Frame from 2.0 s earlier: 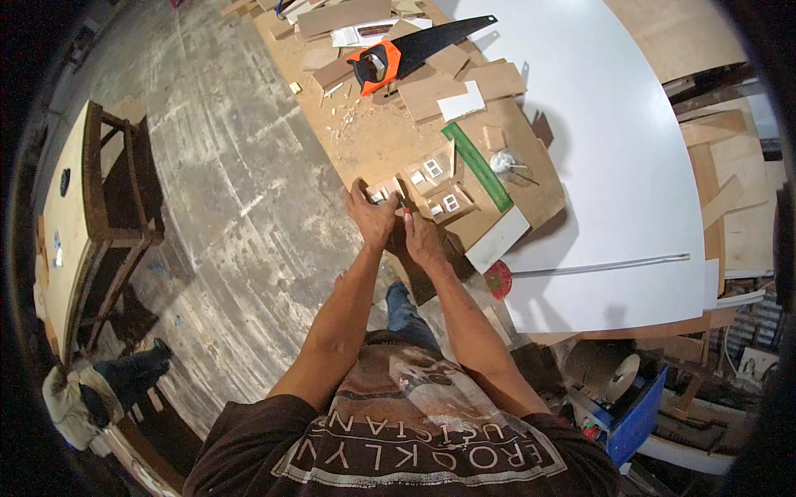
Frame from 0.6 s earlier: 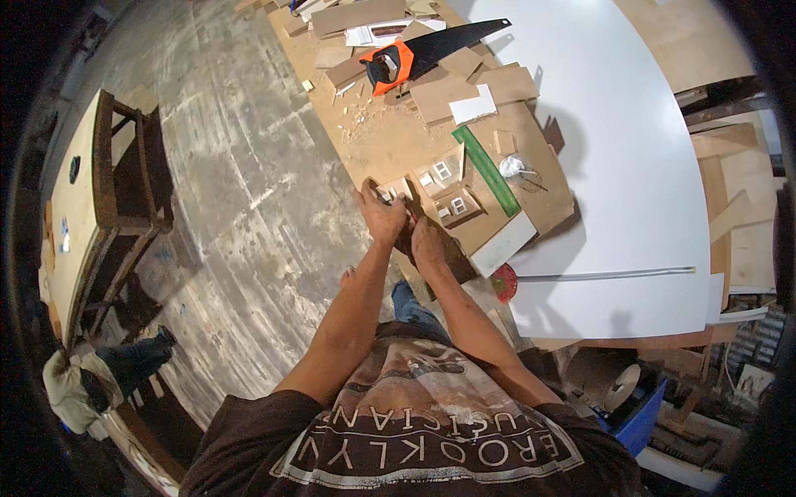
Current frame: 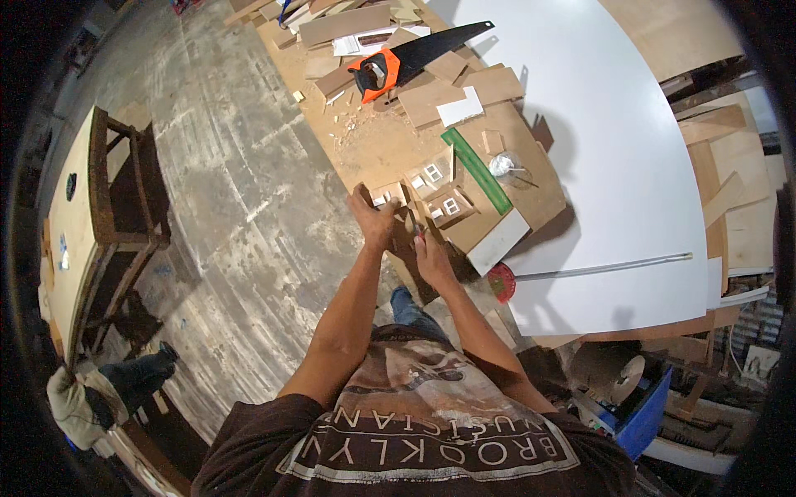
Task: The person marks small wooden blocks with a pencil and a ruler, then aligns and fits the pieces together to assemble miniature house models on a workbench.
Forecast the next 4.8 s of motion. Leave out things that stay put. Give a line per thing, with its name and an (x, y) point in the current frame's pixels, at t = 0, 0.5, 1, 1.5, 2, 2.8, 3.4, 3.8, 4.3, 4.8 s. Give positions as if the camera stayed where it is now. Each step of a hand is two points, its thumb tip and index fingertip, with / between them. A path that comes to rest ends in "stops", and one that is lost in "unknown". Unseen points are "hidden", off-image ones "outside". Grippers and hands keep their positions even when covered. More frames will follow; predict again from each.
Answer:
red utility knife: (418, 229) (421, 233) (425, 238) (428, 243) (431, 247) (391, 266) (391, 267) (390, 265) (432, 263) (435, 264)
small thin wooden strip: hidden (388, 210) (391, 216) (397, 225) (373, 243) (371, 246) (375, 247) (379, 245) (372, 241) (390, 235)
left hand: (394, 201)/(362, 186) (394, 206)/(358, 191) (391, 215)/(372, 202) (392, 231)/(392, 221) (381, 237)/(379, 235) (380, 242)/(382, 238) (380, 242)/(384, 237) (380, 242)/(386, 238) (379, 238)/(379, 234) (388, 233)/(390, 230)
right hand: (418, 238)/(421, 240) (428, 237)/(432, 231) (399, 216)/(397, 212) (404, 227)/(402, 227) (437, 264)/(447, 253) (395, 279)/(402, 273) (395, 279)/(402, 270) (391, 281)/(400, 272) (428, 276)/(440, 266) (403, 238)/(403, 229)

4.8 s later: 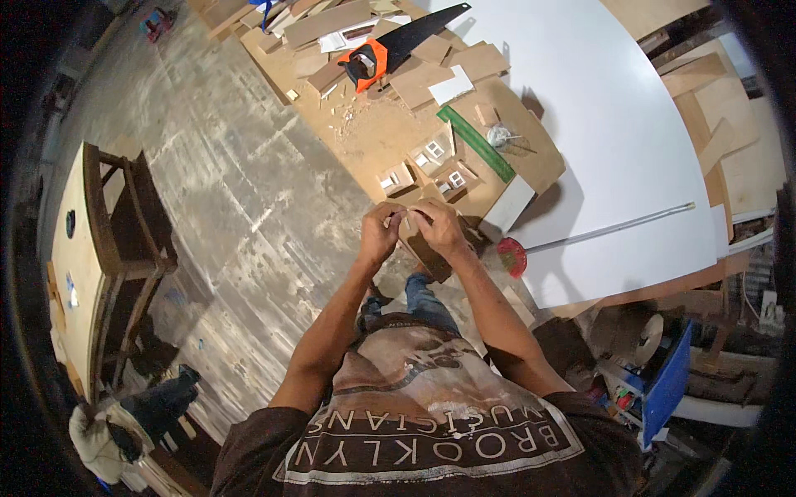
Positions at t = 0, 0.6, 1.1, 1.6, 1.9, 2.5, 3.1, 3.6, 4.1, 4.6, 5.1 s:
small thin wooden strip: (403, 214) (437, 211) (446, 182) (477, 153) (496, 150) (500, 154) (455, 186) (431, 211) (419, 202) (401, 180) (402, 181)
white glue applicator stick: (514, 137) (514, 137) (510, 137) (515, 145) (516, 153) (520, 160) (516, 136) stops
left hand: (401, 212)/(401, 209) (440, 211)/(439, 215) (453, 182)/(452, 180) (473, 150)/(478, 148) (492, 149)/(497, 151) (497, 155)/(501, 157) (464, 181)/(465, 185) (433, 222)/(430, 210) (415, 217)/(411, 202) (386, 201)/(378, 182) (390, 196)/(384, 178)
right hand: (416, 214)/(414, 205) (451, 206)/(450, 204) (514, 138)/(512, 135) (534, 152)/(531, 147) (535, 162)/(531, 154) (538, 168)/(536, 161) (526, 138)/(524, 134) (445, 213)/(441, 208) (428, 212)/(429, 208) (410, 181)/(408, 178) (408, 182)/(407, 179)

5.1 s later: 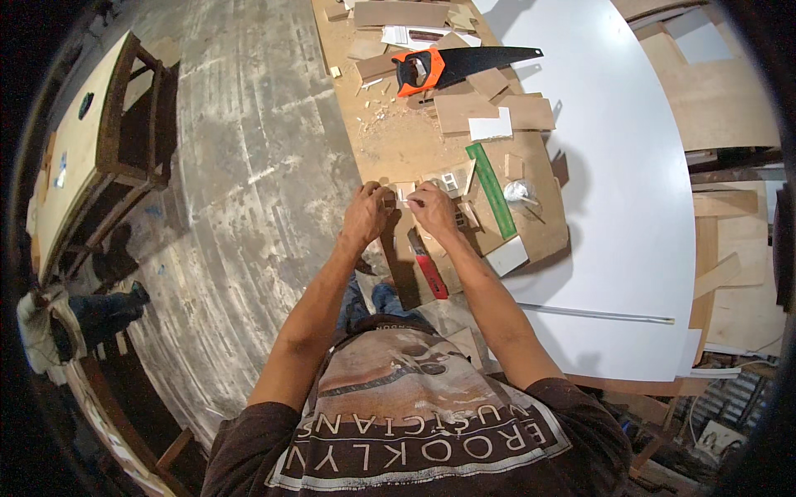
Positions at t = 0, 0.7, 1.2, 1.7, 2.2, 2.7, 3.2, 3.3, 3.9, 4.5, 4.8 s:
left hand: (388, 210)/(389, 190) (392, 211)/(390, 191) (398, 213)/(396, 184) (398, 207)/(401, 186) (399, 206)/(400, 187) (399, 208)/(397, 187) (399, 208)/(399, 189) (399, 208)/(399, 190) (398, 206)/(399, 189) (368, 213)/(365, 194) (376, 252)/(375, 250)
right hand: (410, 202)/(410, 199) (410, 201)/(412, 199) (410, 200)/(412, 198) (409, 203)/(411, 197) (407, 202)/(411, 197) (409, 201)/(411, 197) (408, 200)/(412, 197) (408, 200)/(411, 197) (409, 202)/(412, 199) (435, 231)/(440, 222) (425, 273)/(436, 263)

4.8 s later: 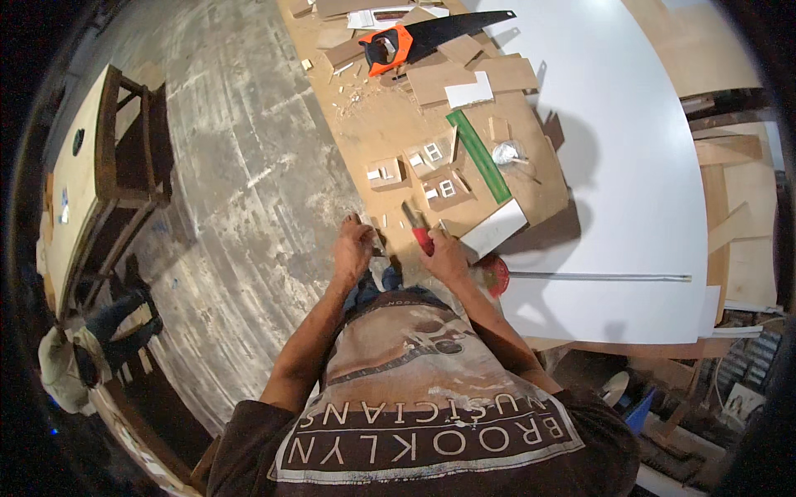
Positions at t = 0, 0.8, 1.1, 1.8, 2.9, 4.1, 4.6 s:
small thin wooden strip: (384, 220) (390, 216) (392, 215) (398, 192) (390, 182) stops
left hand: (371, 233)/(370, 231) (407, 228)/(401, 224) (391, 213)/(388, 211) (395, 191)/(396, 192) (387, 184)/(365, 188) stops
right hand: (422, 248)/(433, 237) (434, 257)/(443, 239) (423, 235)/(429, 221) (401, 190)/(397, 191) (398, 178)/(399, 188) stops

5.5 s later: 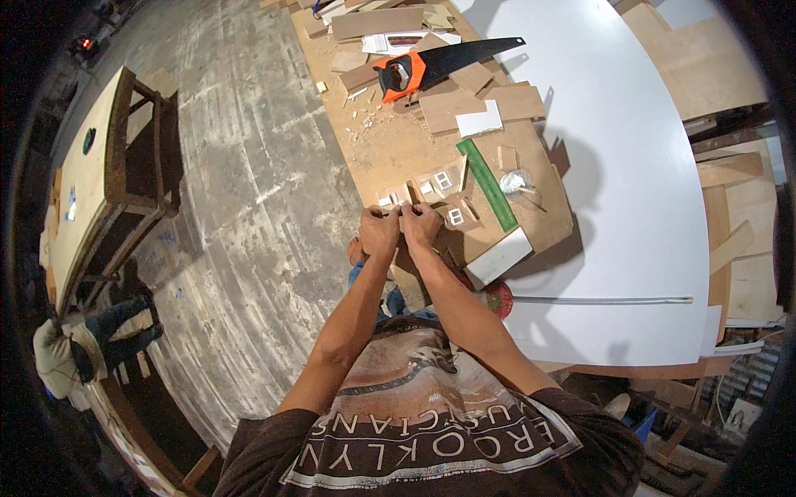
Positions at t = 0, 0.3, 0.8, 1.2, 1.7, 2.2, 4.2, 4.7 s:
red utility knife: hidden hidden hidden (432, 259) (422, 232) (413, 228) (412, 231) (406, 250)
small thin wooden strip: (399, 206) (400, 207) (394, 209) (393, 208) (392, 209) (392, 210) (397, 215) (377, 243)
left hand: (396, 209)/(380, 216) (395, 209)/(380, 217) (398, 209)/(379, 214) (399, 207)/(379, 212) (399, 207)/(378, 212) (398, 207)/(378, 214) (402, 212)/(381, 217) (369, 239)/(366, 239)
right hand: (406, 202)/(412, 210) (404, 202)/(410, 212) (412, 216)/(419, 218) (435, 268)/(440, 252) (411, 236)/(417, 240) (412, 225)/(416, 234) (409, 231)/(414, 240) (400, 253)/(405, 271)

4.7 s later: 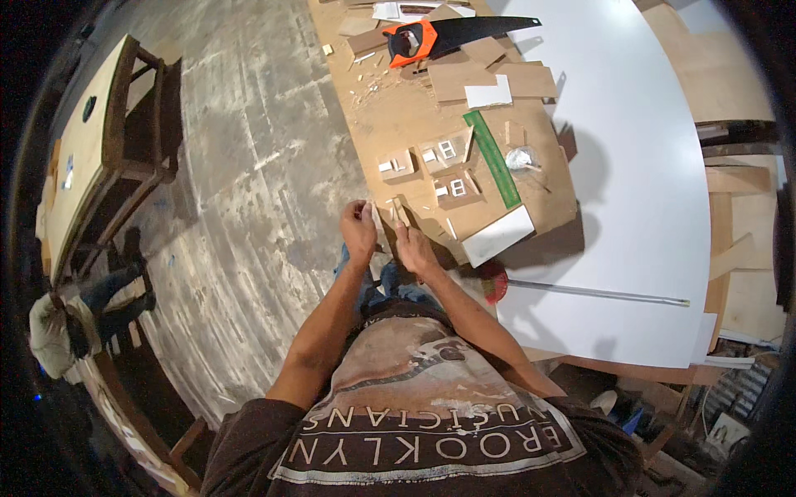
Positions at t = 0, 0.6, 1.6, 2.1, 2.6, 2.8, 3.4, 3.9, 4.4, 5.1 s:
red utility knife: (402, 220) (412, 281) (414, 283) (416, 280) (435, 293) (459, 261) (443, 253) (475, 237) stops
small thin wooden strip: (372, 211) hidden (393, 253) (396, 253) (389, 255) (385, 257) (379, 254) (410, 223) (417, 220) (430, 203)
left hand: (364, 207)/(361, 206) (314, 299)/(337, 288) (410, 253)/(397, 246) (411, 255)/(402, 248) (406, 254)/(396, 245) (399, 252)/(389, 248) (381, 240)/(382, 241) (409, 215)/(412, 217) (416, 220)/(417, 214) (425, 204)/(427, 197)
right hand: (395, 223)/(399, 242) (410, 286)/(412, 289) (413, 277)/(411, 284) (413, 274)/(411, 282) (432, 280)/(429, 288) (444, 254)/(453, 247) (444, 232)/(457, 223) (417, 219)/(414, 221) (428, 217)/(423, 224) (533, 160)/(532, 160)

